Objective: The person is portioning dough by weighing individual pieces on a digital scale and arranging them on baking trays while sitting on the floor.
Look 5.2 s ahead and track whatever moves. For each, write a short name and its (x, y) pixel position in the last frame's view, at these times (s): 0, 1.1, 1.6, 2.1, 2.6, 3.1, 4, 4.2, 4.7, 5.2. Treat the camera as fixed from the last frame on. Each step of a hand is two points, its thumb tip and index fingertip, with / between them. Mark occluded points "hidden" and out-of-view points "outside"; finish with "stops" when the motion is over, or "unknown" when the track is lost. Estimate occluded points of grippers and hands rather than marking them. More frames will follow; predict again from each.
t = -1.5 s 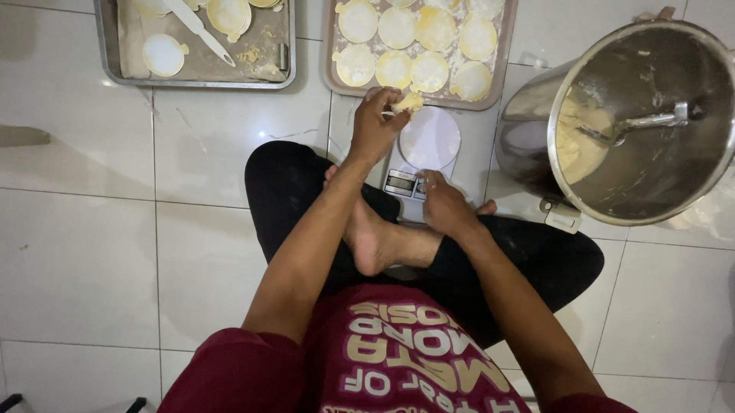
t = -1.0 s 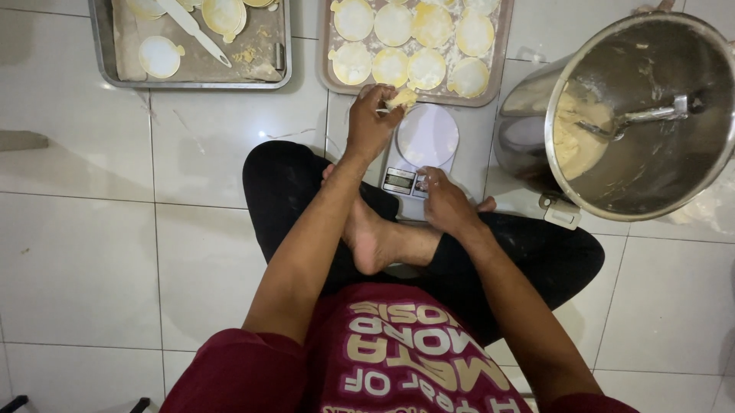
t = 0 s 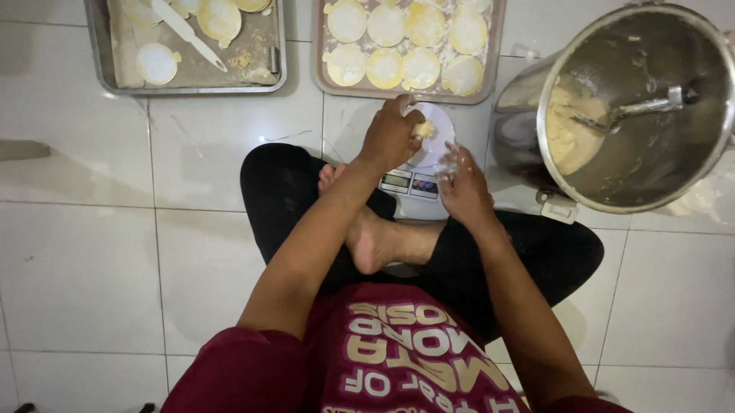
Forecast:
small yellow dough piece: (424, 130) (429, 130) (428, 129) (428, 129) (428, 129) (422, 126) (337, 53) stops
left hand: (415, 140)/(419, 122) (428, 137)/(425, 95) (414, 113)/(414, 87) (412, 113)/(413, 90) (405, 110)/(409, 87) (388, 103)/(388, 81) (339, 67)/(303, 33) (339, 70)/(303, 38) (333, 65)/(311, 25) (424, 60)/(426, 17)
right hand: (446, 178)/(451, 140) (442, 167)/(459, 122) (464, 157)/(478, 117) (465, 160)/(471, 126) (439, 144)/(457, 105) (432, 132)/(447, 90) (345, 42)/outside (347, 43)/outside outside (537, 103)/(539, 96)

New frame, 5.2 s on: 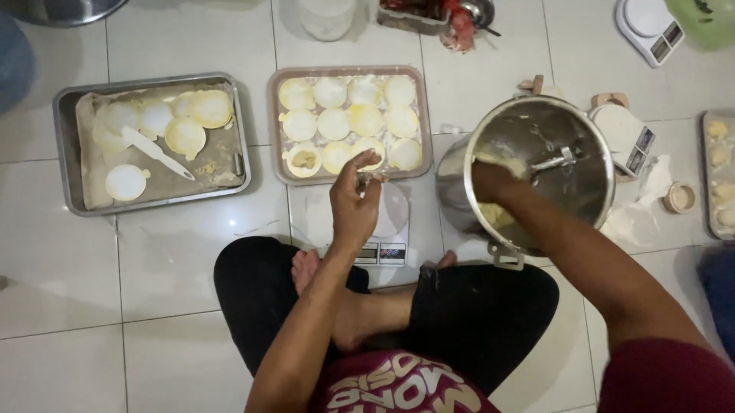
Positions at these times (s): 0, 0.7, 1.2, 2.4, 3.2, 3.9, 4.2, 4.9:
sticky yellow dough piece: hidden hidden hidden (495, 197) (534, 164) (526, 167) (535, 165) (564, 158)
left hand: (376, 181)/(372, 153) (502, 201)/(508, 161) (504, 204)/(507, 161) (497, 208)/(488, 193) (526, 181)/(532, 169) (515, 174)/(539, 149) (516, 162)/(534, 126) (510, 197)/(516, 171)
right hand: (479, 186)/(480, 179) (484, 169)/(486, 168) (479, 174)/(478, 164) (508, 228)/(498, 190) (546, 168)/(539, 135) (513, 183)/(509, 166) (482, 215)/(480, 192) (558, 168)/(563, 151)

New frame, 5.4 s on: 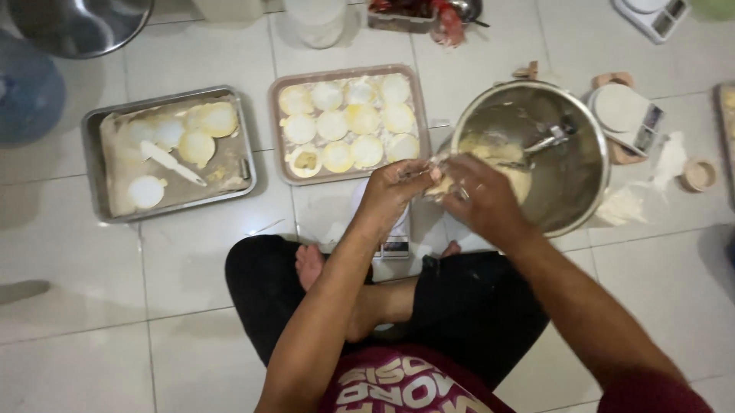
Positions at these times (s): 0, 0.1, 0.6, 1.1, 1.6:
sticky yellow dough piece: (442, 184) (421, 188) (387, 206) stops
left hand: (435, 176)/(433, 166) (422, 187)/(415, 179) (384, 207)/(377, 202) (370, 213)/(371, 203) (380, 215)/(374, 198)
right hand: (436, 195)/(439, 164) (416, 198)/(420, 171) (396, 240)/(392, 183) (419, 228)/(420, 192) (404, 224)/(398, 199)

